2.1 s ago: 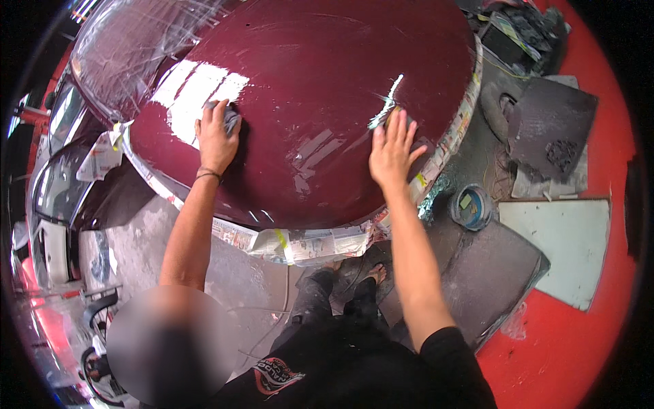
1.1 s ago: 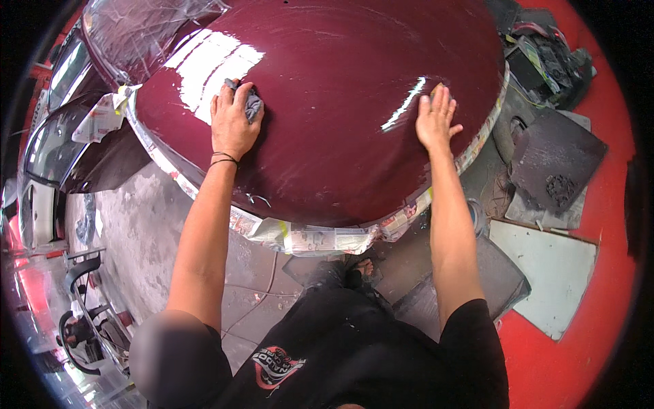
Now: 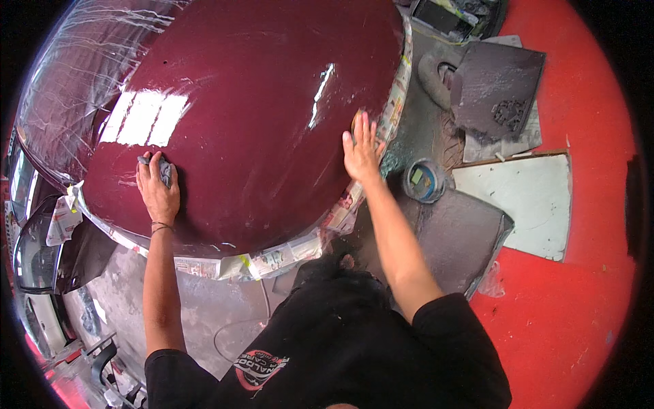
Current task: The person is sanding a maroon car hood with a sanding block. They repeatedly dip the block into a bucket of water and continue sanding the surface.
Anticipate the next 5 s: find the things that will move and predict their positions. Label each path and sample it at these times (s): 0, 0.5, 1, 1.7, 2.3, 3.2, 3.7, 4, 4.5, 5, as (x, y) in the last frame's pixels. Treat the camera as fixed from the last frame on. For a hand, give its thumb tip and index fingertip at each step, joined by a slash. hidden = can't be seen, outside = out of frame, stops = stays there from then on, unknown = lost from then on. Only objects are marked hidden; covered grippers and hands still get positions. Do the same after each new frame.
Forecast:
yellow sanding block wrapped in grey sandpaper: (359, 125) (373, 103) (389, 42) (363, 51) (371, 42) (373, 10) outside outside outside outside
crumpled grey rag: (161, 170) (211, 133) (290, 50) (299, 50) (334, 13) (310, 27) (311, 29) (311, 29) (313, 22) (308, 27)
left hand: (170, 166)/(157, 152) (227, 131)/(202, 109) (300, 52)/(283, 34) (309, 52)/(288, 31) (337, 8)/(331, 5) (310, 24)/(292, 22) (315, 25)/(298, 23) (314, 26)/(297, 24) (314, 19)/(299, 17) (307, 21)/(295, 23)
right hand: (344, 137)/(358, 118) (358, 112)/(370, 97) (378, 48)/(384, 39) (361, 59)/(360, 40) (370, 53)/(361, 33) (372, 20)/(363, 4) outside outside outside (357, 5)/outside

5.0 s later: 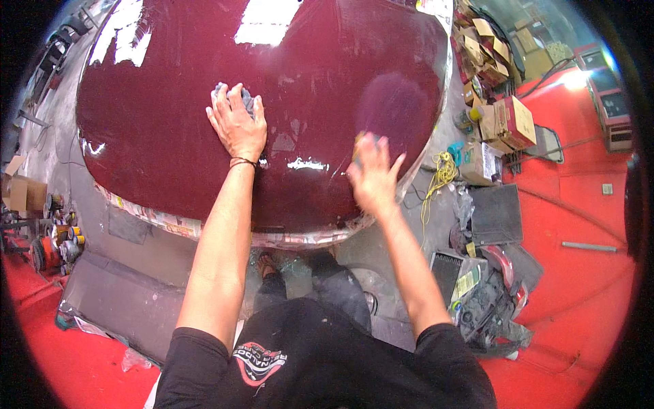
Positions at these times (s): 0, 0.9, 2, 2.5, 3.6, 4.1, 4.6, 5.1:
yellow sanding block wrapped in grey sandpaper: (366, 148) (413, 132) (359, 85) (305, 27) (405, 55) (418, 89) (418, 84) (423, 76)
crumpled grey rag: (243, 101) (223, 110) (236, 108) (241, 108) (235, 116) (235, 117) (312, 95) (441, 38)
left hand: (260, 98)/(240, 84) (237, 102)/(220, 90) (249, 107)/(231, 93) (252, 108)/(234, 92) (249, 113)/(230, 97) (244, 110)/(229, 101) (326, 85)/(320, 82) (450, 37)/(439, 37)
right hand: (354, 165)/(366, 137) (399, 140)/(416, 123) (358, 98)/(361, 71) (300, 37)/(303, 18) (402, 62)/(406, 43) (410, 97)/(417, 75) (414, 92)/(419, 72) (421, 77)/(418, 58)

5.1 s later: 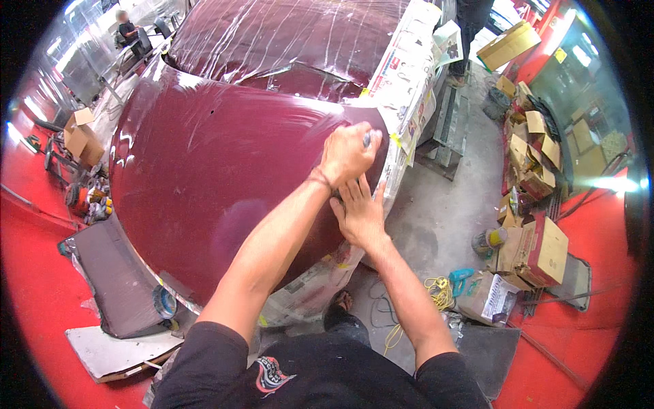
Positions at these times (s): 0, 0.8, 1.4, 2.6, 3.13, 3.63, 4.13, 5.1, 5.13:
yellow sanding block wrapped in grey sandpaper: (343, 191) (368, 141) (345, 115) (280, 227) (321, 227) (242, 280) (233, 283) (225, 280) (221, 280)
crumpled grey rag: (366, 139) (208, 248) (207, 247) (200, 271) (365, 407) (351, 394) hidden hidden hidden
left hand: (380, 135)/(368, 137) (214, 239)/(200, 235) (211, 241)/(198, 236) (204, 266)/(198, 263) (366, 400)/(365, 400) (348, 389)/(348, 389) (385, 397)/(384, 396) (404, 395)/(403, 395) (401, 395)/(398, 395)
right hand: (337, 193)/(346, 167) (364, 152)/(366, 127) (339, 128)/(342, 106) (286, 235)/(270, 212) (339, 242)/(310, 229) (258, 287)/(237, 284) (248, 290)/(230, 287) (234, 286)/(215, 282) (234, 287)/(215, 284)

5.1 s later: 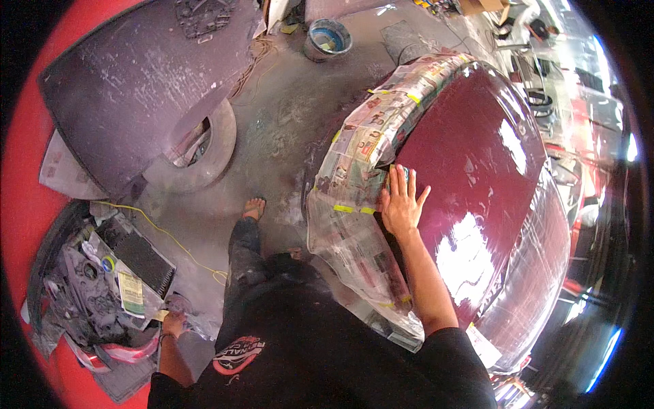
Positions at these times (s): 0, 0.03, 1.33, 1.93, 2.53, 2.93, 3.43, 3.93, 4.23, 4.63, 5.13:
yellow sanding block wrapped in grey sandpaper: (398, 180) (401, 177) (430, 292) (442, 232) (444, 249) (455, 214) (459, 263) (458, 262) (458, 225) (411, 190) (419, 253)
crumpled grey rag: hidden hidden (406, 297) (409, 328) (472, 266) (462, 304) stops
left hand: (184, 314)/(182, 310) (184, 311)/(183, 307) (437, 291)/(430, 285) (438, 235)/(454, 226) (440, 274)/(453, 255) (458, 228)/(465, 204) (454, 276)/(468, 258) (447, 275)/(462, 263) (454, 238)/(465, 221) (416, 199)/(419, 176) (417, 266)/(432, 250)
right hand: (387, 186)/(396, 164) (388, 187)/(396, 165) (451, 302)/(442, 292) (428, 323)/(430, 314) (480, 260)/(471, 259) (462, 302)/(470, 299) (461, 302)/(471, 301) (460, 304)/(470, 302) (460, 298)/(473, 298) (463, 299)/(473, 297) (464, 305)/(470, 298)

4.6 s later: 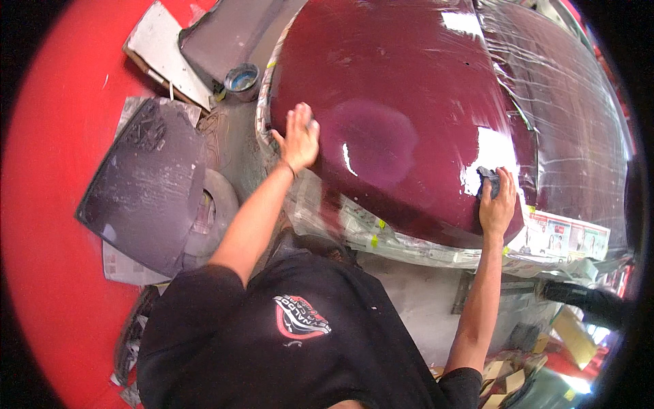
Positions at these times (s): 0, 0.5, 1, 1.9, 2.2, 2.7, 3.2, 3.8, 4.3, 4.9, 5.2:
yellow sanding block wrapped in grey sandpaper: (306, 122) (354, 163) (414, 217) (363, 164) (377, 117) (434, 136) (426, 94) (405, 60) (361, 83) (343, 104) (351, 132)
crumpled grey rag: (488, 181) (496, 186) (413, 159) (461, 186) (496, 198) (446, 144) (482, 181) (478, 177) (536, 164) (401, 145) (595, 140)
left hand: (315, 124)/(306, 107) (369, 178)/(363, 151) (414, 245)/(423, 221) (383, 184)/(375, 154) (390, 130)/(385, 106) (449, 172)/(451, 149) (440, 113)/(436, 89) (419, 79)/(415, 59) (369, 102)/(377, 79) (346, 127)/(354, 101) (355, 159)/(367, 133)
right hand: (489, 182)/(500, 169) (500, 189)/(501, 176) (406, 130)/(408, 146) (453, 183)/(468, 177) (490, 194)/(500, 184) (433, 138)/(439, 142) (473, 173)/(482, 172) (472, 173)/(484, 165) (530, 152)/(567, 171) (410, 122)/(443, 132) unknown

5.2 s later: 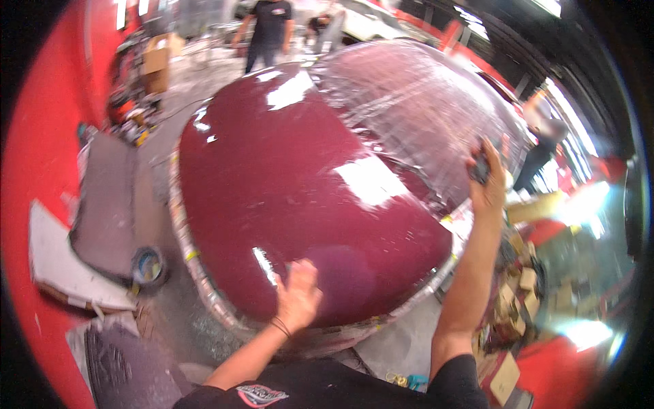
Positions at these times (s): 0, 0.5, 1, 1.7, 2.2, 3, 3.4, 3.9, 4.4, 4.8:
yellow sanding block wrapped in grey sandpaper: (299, 275) (292, 260) (289, 250) (272, 240) (297, 245) (342, 289) (299, 243) (281, 262) (260, 281) (285, 294)
crumpled grey rag: (480, 168) (488, 152) (344, 235) (345, 267) (333, 260) (397, 234) (395, 232) (399, 234) (403, 229) (407, 234)
left hand: (319, 293)/(311, 268) (311, 277)/(302, 252) (308, 264)/(298, 240) (296, 254)/(283, 235) (326, 259)/(310, 241) (360, 299)/(348, 279) (319, 246)/(302, 231) (293, 260)/(273, 246) (274, 280)/(254, 267) (303, 295)/(282, 281)
right hand: (488, 145)/(498, 135) (498, 136)/(493, 137) (338, 216)/(336, 221) (333, 275)/(329, 257) (322, 262)/(329, 261) (392, 236)/(397, 226) (391, 234)/(396, 224) (394, 235)/(398, 225) (398, 228)/(399, 218) (404, 233)/(406, 224)

